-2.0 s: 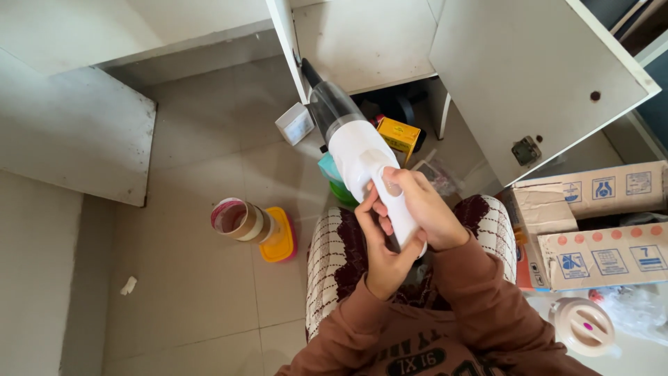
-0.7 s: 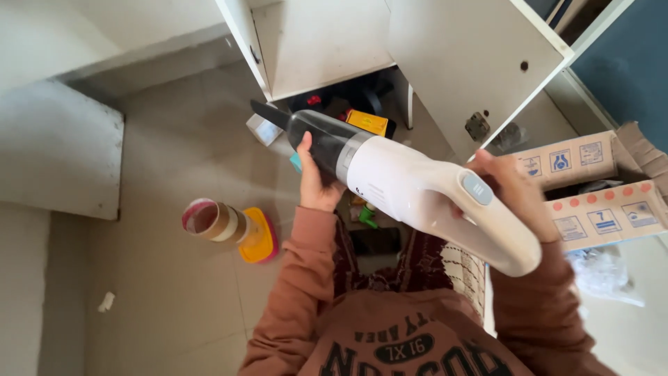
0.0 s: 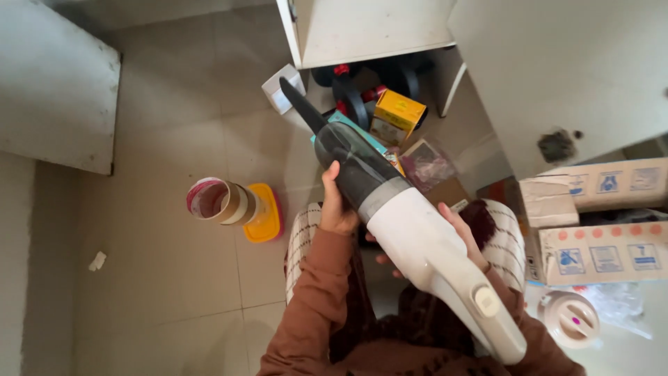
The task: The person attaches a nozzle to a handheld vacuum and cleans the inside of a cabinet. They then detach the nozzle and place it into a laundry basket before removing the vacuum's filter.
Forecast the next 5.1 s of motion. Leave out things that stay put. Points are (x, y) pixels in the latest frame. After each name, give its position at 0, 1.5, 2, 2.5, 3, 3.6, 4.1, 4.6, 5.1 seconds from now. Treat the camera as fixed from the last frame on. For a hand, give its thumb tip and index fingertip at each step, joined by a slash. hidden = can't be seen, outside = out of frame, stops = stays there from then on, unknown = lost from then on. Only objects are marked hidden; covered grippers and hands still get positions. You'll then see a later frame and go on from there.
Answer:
black crevice nozzle: (301, 103) (316, 128) outside outside outside outside outside outside outside
left hand: (331, 163)/(359, 153) (347, 166)/(396, 183) (452, 83)/(519, 94) outside outside outside outside outside outside

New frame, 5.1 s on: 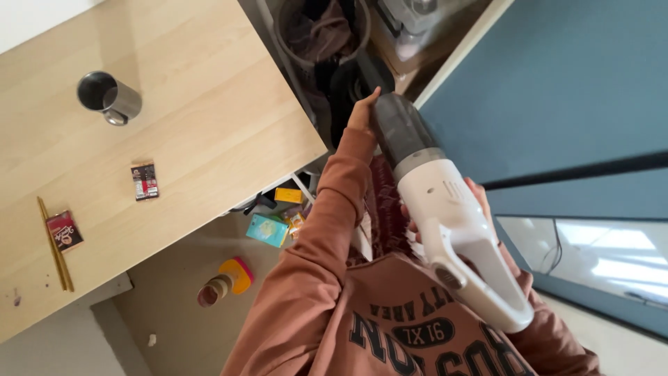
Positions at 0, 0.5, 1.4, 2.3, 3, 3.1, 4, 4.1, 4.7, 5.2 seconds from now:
white handheld vacuum: (436, 198) (442, 122) (354, 34) (336, 38) (357, 75) stops
black crevice nozzle: (369, 73) outside (314, 26) (317, 34) (350, 15) (363, 9) (451, 38) (449, 38) (431, 101) (431, 101)
left hand: (378, 87)/(391, 94) (367, 58)/(367, 69) (313, 93)/(311, 98) (320, 96)/(318, 101) (344, 87)/(342, 91) (354, 87)/(352, 89) (396, 129)/(395, 132) (395, 132)/(394, 134) (387, 134)/(386, 134) (351, 196)/(349, 190)
right hand: (462, 179)/(408, 193) (450, 106)/(422, 132) (357, 46)/(354, 56) (333, 56)/(334, 59) (358, 71)/(353, 75) (365, 75)/(357, 79) (426, 94)/(427, 100) (426, 94)/(428, 99) (422, 112)/(419, 111) (370, 171)/(363, 171)

